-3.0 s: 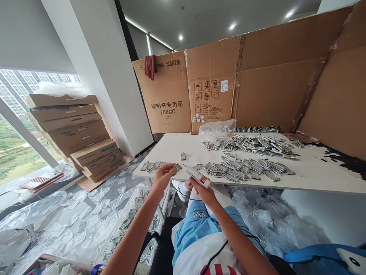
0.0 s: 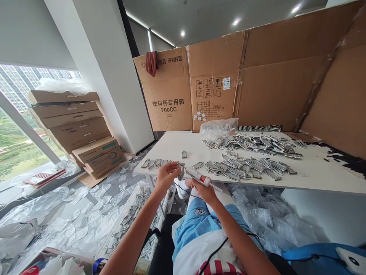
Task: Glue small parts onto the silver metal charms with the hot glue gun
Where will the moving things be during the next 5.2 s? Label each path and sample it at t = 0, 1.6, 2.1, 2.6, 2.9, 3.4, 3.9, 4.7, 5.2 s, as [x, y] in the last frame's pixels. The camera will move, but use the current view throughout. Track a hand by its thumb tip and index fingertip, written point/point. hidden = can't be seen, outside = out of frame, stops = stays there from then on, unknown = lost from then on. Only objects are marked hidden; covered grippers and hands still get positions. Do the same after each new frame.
left hand: [183, 170]/[179, 165] [180, 167]/[175, 162] [184, 173]/[178, 167] [178, 176]/[180, 175] [185, 185]/[183, 175] stops

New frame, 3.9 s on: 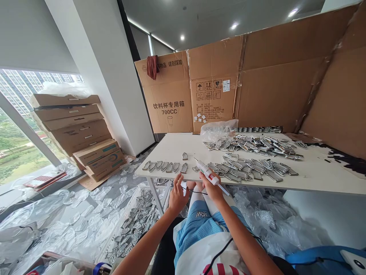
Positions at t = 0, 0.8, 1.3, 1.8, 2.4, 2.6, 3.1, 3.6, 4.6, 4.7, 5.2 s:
silver metal charm: [196, 169] [196, 169] [196, 169] [196, 169] [196, 169] [196, 169] [196, 169] [196, 177] [184, 162] [182, 161] [180, 164]
left hand: [185, 187]/[184, 177] [185, 187]/[184, 177] [186, 187]/[183, 177] [185, 187]/[183, 177] [186, 187]/[183, 176] [190, 186]/[187, 176] [195, 184]/[200, 171] [193, 180]/[195, 178] [185, 162]/[182, 166] [183, 162]/[180, 165] [182, 162]/[180, 163]

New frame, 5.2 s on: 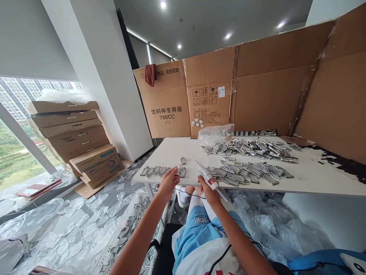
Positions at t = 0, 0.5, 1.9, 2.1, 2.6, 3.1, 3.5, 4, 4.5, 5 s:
white glue tube with red label: [208, 176] [207, 177] [207, 176] [206, 176] [206, 177] [206, 176] [204, 177] [201, 179] stops
left hand: [180, 168]/[178, 168] [180, 170]/[177, 168] [183, 170]/[183, 174] [182, 171]/[179, 176] [186, 171]/[184, 172] [186, 172]/[182, 170] [186, 171]/[182, 168] stops
right hand: [199, 175]/[201, 182] [199, 175]/[200, 182] [199, 175]/[201, 183] [199, 176]/[201, 182] [199, 176]/[201, 182] [198, 175]/[201, 182] [197, 177]/[201, 184] [195, 178]/[200, 185] [195, 179]/[201, 186] [193, 181]/[199, 188]

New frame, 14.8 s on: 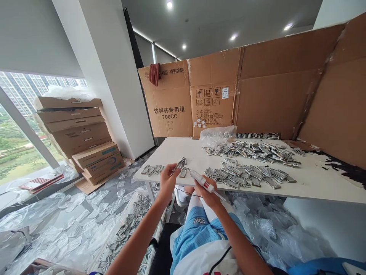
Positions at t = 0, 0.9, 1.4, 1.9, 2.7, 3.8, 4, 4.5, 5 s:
silver metal charm: [180, 164] [177, 170] [178, 171] stops

